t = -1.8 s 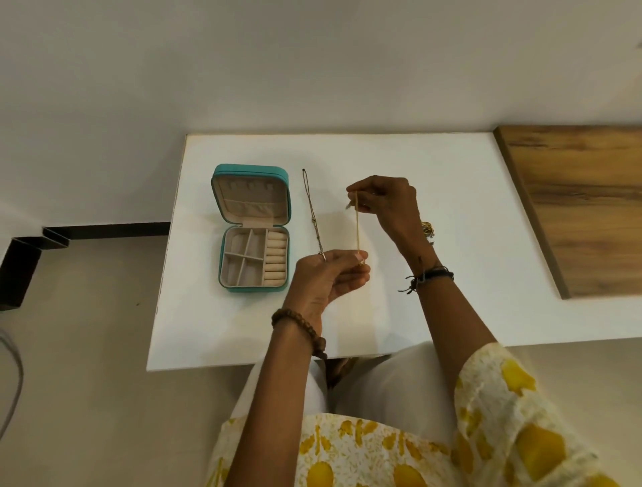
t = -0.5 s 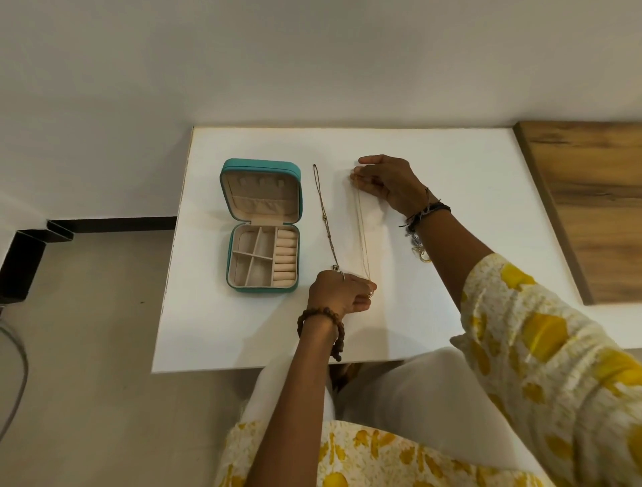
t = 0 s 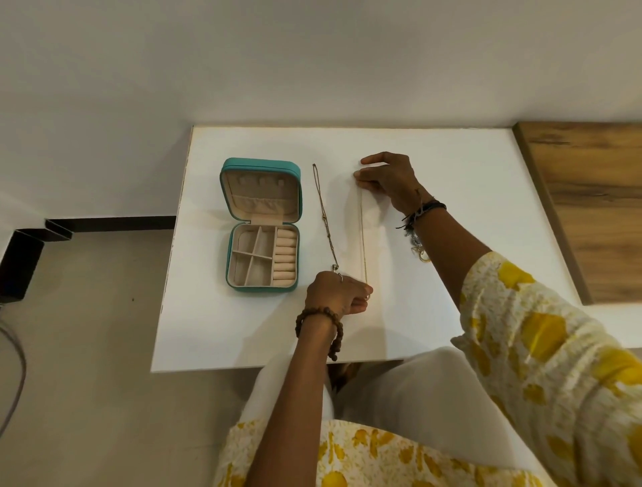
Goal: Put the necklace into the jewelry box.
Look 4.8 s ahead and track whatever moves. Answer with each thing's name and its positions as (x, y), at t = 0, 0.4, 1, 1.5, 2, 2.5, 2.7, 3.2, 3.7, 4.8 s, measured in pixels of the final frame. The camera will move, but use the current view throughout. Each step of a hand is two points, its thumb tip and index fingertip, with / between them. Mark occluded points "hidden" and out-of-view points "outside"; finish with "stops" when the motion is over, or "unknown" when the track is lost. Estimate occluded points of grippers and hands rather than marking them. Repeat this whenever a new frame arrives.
gold chain necklace with pendant: (363, 234) (361, 232) (358, 232) (360, 240) (357, 235) (345, 211) (351, 220) (349, 220) (349, 220) (350, 225)
left hand: (369, 290)/(367, 289) (366, 249)/(357, 230) (356, 234)/(358, 230) (352, 239)/(354, 236) (353, 243)/(352, 238) (353, 263)/(345, 261) (354, 273)/(348, 272) (351, 269)/(352, 269) (352, 266)/(351, 270) (347, 302)/(325, 263)
right hand: (354, 176)/(360, 165) (363, 200)/(364, 184) (361, 219)/(363, 195) (366, 220)/(360, 204) (362, 222)/(357, 203) (361, 149)/(357, 147) (356, 158)/(349, 151) (349, 165)/(347, 154) (347, 168)/(346, 158) (358, 306)/(370, 269)

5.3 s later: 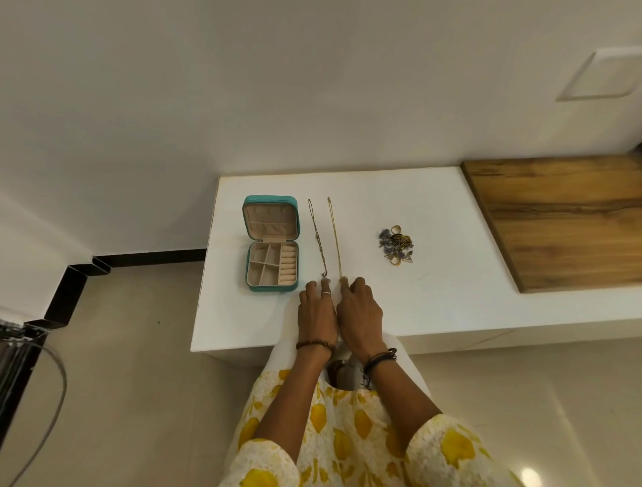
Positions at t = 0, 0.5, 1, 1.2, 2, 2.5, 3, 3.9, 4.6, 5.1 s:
gold chain necklace with pendant: (335, 239) (335, 239) (335, 239) (335, 239) (335, 239) (336, 243) (342, 255) (351, 279) (327, 278) (332, 214)
left hand: (327, 298)/(321, 270) (318, 281)/(311, 257) (293, 281)/(268, 274) (302, 286)/(276, 279) (323, 280)/(328, 272) (335, 284)/(342, 291) (355, 283)/(358, 285) (340, 253)/(343, 252) (333, 238)/(337, 241) (292, 240)/(302, 252)
right hand: (342, 297)/(347, 271) (338, 285)/(349, 263) (297, 290)/(290, 269) (305, 283)/(302, 265) (342, 274)/(348, 278) (343, 281)/(349, 280) (358, 296)/(368, 289) (355, 293)/(352, 292) (336, 239)/(330, 242) (365, 172)/(365, 189)

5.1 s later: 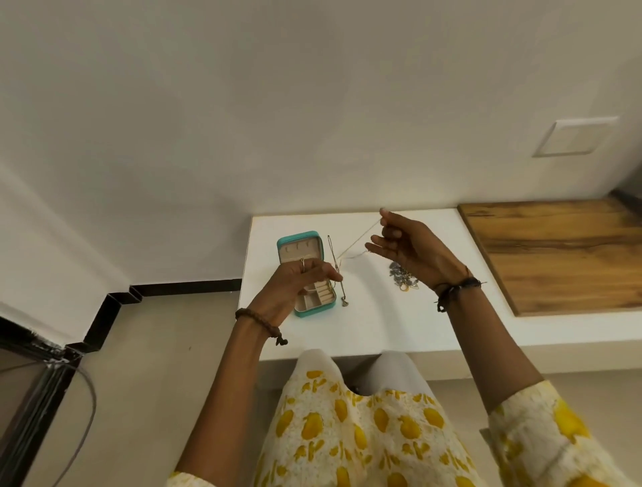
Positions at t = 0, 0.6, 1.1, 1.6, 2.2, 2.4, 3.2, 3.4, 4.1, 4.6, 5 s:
gold chain necklace with pendant: (356, 242) (368, 262) (379, 327) (380, 324) (360, 285) (354, 291) (372, 311) (382, 311) (353, 258) (343, 267) (328, 285)
left hand: (327, 261)/(335, 269) (337, 261)/(337, 251) (344, 273)/(350, 269) (352, 278)/(368, 269) (354, 310)/(367, 288) (342, 312)/(356, 288) (348, 292)/(349, 254) (363, 295)/(371, 282) (317, 286)/(327, 281) (314, 283)/(328, 283) (309, 282)/(312, 279)
right hand: (380, 212)/(380, 224) (386, 241)/(392, 258) (354, 279)/(368, 304) (358, 254)/(368, 280) (358, 261)/(361, 277) (353, 264)/(352, 278) (345, 279)/(343, 286) (348, 279)/(352, 292) (372, 235)/(367, 229) (350, 249)/(338, 248) (328, 269)/(326, 271)

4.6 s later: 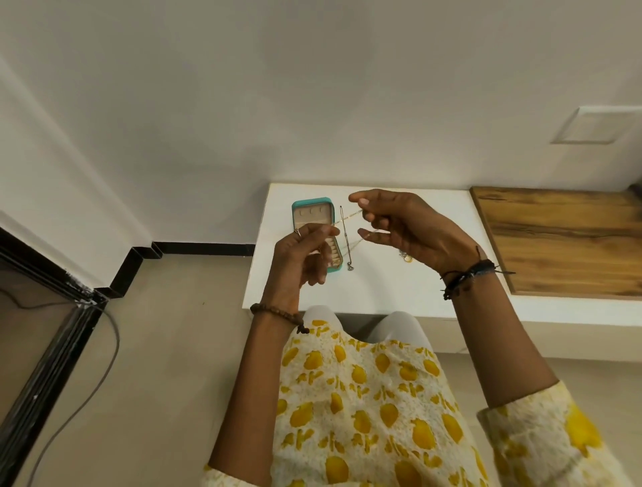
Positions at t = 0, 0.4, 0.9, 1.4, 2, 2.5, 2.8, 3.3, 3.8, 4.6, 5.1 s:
gold chain necklace with pendant: (350, 216) (336, 239) (305, 222) (307, 214) (305, 216) (303, 216) (302, 217) (304, 222) stops
left hand: (324, 228)/(335, 228) (319, 234)/(322, 233) (300, 220)/(285, 215) (301, 209)/(285, 205) (298, 210)/(296, 209) (297, 212)/(290, 210) (295, 212)/(292, 212) (296, 230)/(287, 222) (301, 234)/(288, 224) (299, 231)/(286, 218) (302, 236)/(285, 222)
right hand: (358, 200)/(347, 198) (337, 224)/(335, 227) (311, 216)/(313, 217) (313, 204)/(312, 205) (309, 208)/(309, 206) (305, 207)/(309, 208) (303, 208)/(308, 208) (314, 218)/(314, 218) (320, 230)/(324, 223) (315, 218)/(316, 217) (311, 223)/(316, 217)

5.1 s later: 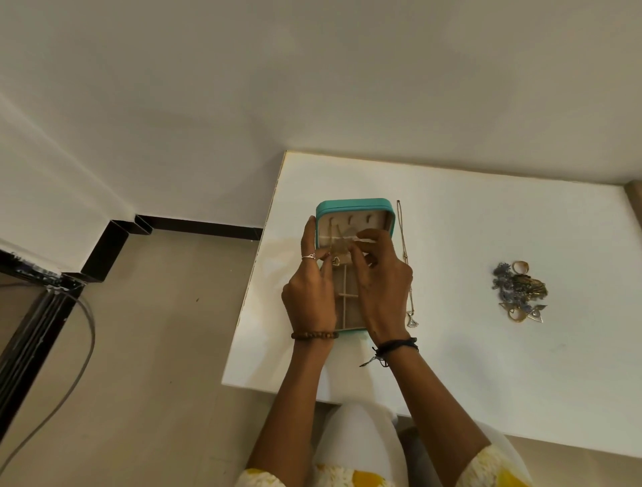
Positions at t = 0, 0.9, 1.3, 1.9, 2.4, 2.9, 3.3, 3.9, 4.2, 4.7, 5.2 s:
silver beaded necklace with pendant: (405, 257) (405, 257) (405, 257) (405, 257) (422, 282) (436, 307) (437, 307) (438, 314) (439, 314) (437, 315) (451, 347)
left hand: (333, 260)/(305, 233) (319, 260)/(310, 249) (318, 265)/(306, 261) (422, 347)/(420, 349) (414, 335)/(422, 336) (444, 329)/(445, 325) (445, 325)/(446, 327) (439, 323)/(440, 328) (436, 321)/(437, 327) (451, 320)/(466, 330) (449, 308)/(470, 326)
right hand: (353, 242)/(361, 231) (338, 254)/(346, 254) (373, 267)/(376, 267) (413, 315)/(419, 321) (427, 333)/(433, 332) (454, 353)/(450, 355) (462, 316)/(447, 325) (450, 324)/(444, 318) (453, 321)/(461, 308) (455, 333)/(453, 303) (460, 317)/(445, 319)

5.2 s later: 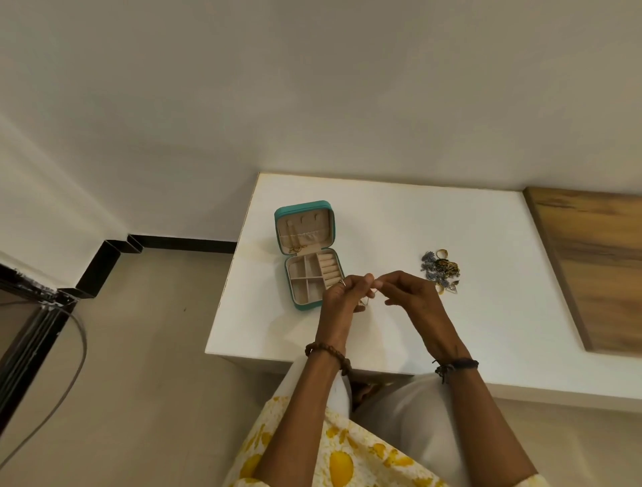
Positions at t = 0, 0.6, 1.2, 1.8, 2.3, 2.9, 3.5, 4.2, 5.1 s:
silver beaded necklace with pendant: (367, 297) (384, 266) (381, 278) (379, 291) (374, 273) (366, 280) (334, 251) (309, 253) (318, 238)
left hand: (369, 274)/(380, 283) (346, 260)/(353, 264) (373, 276)/(376, 285) (370, 270)/(386, 275) (348, 275)/(360, 270) (360, 295)/(367, 274) (316, 236)/(314, 234) (292, 230)/(294, 211) (311, 230)/(310, 228)
right hand: (378, 281)/(369, 283) (439, 261)/(432, 267) (375, 276)/(375, 307) (380, 276)/(386, 289) (391, 284)/(389, 268) (374, 260)/(362, 263) (328, 226)/(326, 235) (321, 227)/(318, 232) (326, 222)/(316, 226)

